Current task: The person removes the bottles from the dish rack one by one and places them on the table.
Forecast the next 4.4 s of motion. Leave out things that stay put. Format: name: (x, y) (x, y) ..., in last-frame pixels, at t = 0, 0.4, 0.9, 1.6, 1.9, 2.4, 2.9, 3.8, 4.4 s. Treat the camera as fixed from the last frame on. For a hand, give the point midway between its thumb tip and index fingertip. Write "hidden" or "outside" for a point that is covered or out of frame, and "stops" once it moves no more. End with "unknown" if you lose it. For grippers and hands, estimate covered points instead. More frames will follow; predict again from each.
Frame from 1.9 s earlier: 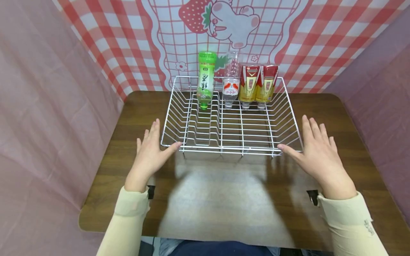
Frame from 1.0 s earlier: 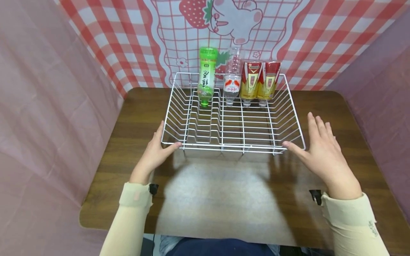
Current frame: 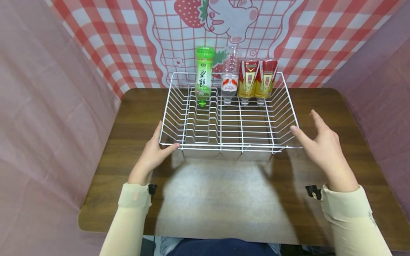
right hand: (306, 118) (306, 116) (302, 112) (299, 106) (298, 103) (296, 98) (295, 93) (291, 86) (290, 83)

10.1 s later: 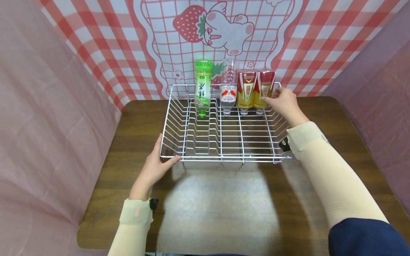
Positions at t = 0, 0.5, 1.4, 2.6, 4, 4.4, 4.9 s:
right hand: (272, 93) (273, 94) (270, 96) (267, 97) stops

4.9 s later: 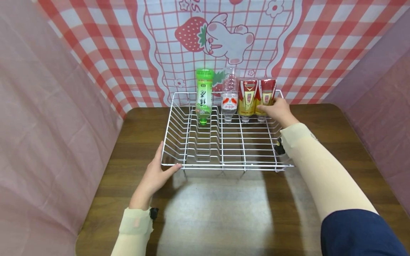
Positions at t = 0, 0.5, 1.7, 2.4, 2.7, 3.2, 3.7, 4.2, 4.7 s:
red and gold labeled plastic bottle: (265, 98) (266, 98) (272, 95) (274, 91) (278, 91) (276, 91) (278, 89) (276, 89) (273, 93)
right hand: (266, 104) (266, 105) (272, 101) (274, 100) (276, 99) (276, 100) (276, 99) (275, 99) (274, 103)

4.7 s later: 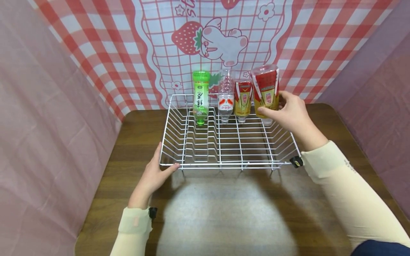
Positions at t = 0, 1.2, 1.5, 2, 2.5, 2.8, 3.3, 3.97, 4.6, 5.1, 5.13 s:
red and gold labeled plastic bottle: (267, 93) (263, 100) (260, 102) (256, 105) (254, 108) (254, 111) (252, 114) (249, 120) (246, 126) (243, 130) (243, 130)
right hand: (267, 103) (266, 113) (265, 115) (263, 117) (262, 119) (261, 121) (260, 125) (257, 129) (254, 135) (252, 138) (252, 138)

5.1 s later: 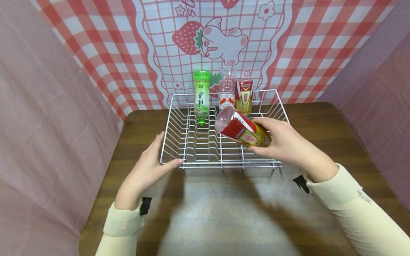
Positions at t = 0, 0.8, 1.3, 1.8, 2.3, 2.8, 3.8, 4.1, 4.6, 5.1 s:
red and gold labeled plastic bottle: (243, 129) (240, 134) (237, 138) (236, 140) (233, 145) (231, 149) (227, 153) (227, 155) stops
left hand: (178, 144) (181, 145) (181, 146) (182, 147) (185, 149) (189, 151) (195, 152) (198, 152) (202, 152) (206, 152)
right hand: (252, 137) (250, 141) (247, 144) (246, 146) (243, 149) (241, 153) (238, 157) (238, 157) stops

